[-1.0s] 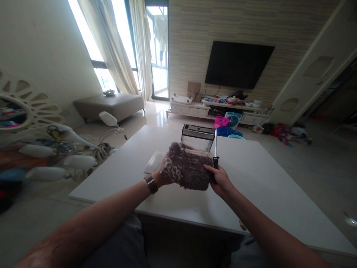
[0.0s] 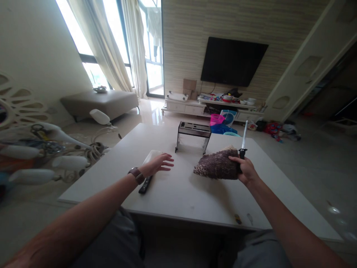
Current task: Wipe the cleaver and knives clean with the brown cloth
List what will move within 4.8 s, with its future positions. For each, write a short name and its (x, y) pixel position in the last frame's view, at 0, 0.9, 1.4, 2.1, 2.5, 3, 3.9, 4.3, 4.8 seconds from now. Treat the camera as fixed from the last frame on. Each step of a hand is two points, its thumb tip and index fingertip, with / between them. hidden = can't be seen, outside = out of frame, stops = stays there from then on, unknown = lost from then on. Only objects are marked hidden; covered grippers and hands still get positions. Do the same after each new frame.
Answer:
brown patterned cloth: (219, 165) (220, 193) stops
honing steel with black handle: (243, 147) (249, 154) (230, 144) (218, 126) (208, 106) (202, 114) (193, 127) (196, 128) (196, 128)
cleaver with black handle: (150, 165) (150, 165) (150, 165) (150, 165) (150, 165) (150, 165) (150, 165) (133, 171) (137, 171)
left hand: (172, 156)/(172, 158) (160, 157)/(159, 158) (170, 161)/(171, 161) (167, 163)/(168, 164) (166, 163)/(166, 164) (163, 163)/(165, 164) (150, 185)/(140, 187) (153, 187)/(148, 187) (156, 164)/(150, 171)
right hand: (228, 157)/(232, 155) (245, 163)/(249, 169) (238, 153)/(241, 151) (228, 126)/(231, 123) (211, 92)/(218, 86) unknown

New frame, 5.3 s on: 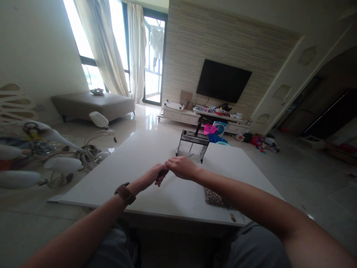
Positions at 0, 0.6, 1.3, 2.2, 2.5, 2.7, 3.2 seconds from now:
cleaver with black handle: (166, 170) (177, 163) (183, 161) (203, 140) (208, 124) (210, 126) (211, 127)
left hand: (168, 166)/(161, 176) (176, 165)/(173, 163) (181, 158)/(181, 155) (202, 130)/(198, 127) (212, 116)/(212, 111) (214, 115)/(214, 110) (218, 117)/(219, 112)
right hand: (170, 167)/(169, 169) (177, 166)/(177, 164) (183, 162)/(183, 160) (224, 154)/(224, 150) (229, 154)/(229, 150) (231, 156)/(232, 152) (235, 157)/(237, 151)

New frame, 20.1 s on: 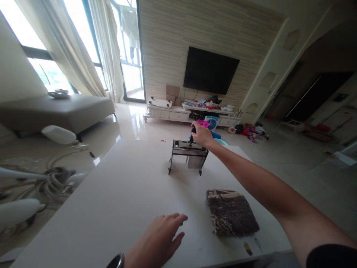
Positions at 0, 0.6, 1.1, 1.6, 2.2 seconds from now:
brown patterned cloth: (231, 213) (231, 213) (231, 213) (231, 212) (216, 195)
honing steel with black handle: (190, 142) (204, 154) (184, 216) (189, 221) (199, 203)
left hand: (181, 236)/(189, 223) (191, 223)/(198, 228) (197, 232)/(201, 237) (202, 245)/(193, 253) (213, 225)/(201, 230)
right hand: (193, 133)/(192, 127) (215, 161)/(212, 150) (202, 262)/outside (241, 208)/(243, 209) (225, 196)/(218, 192)

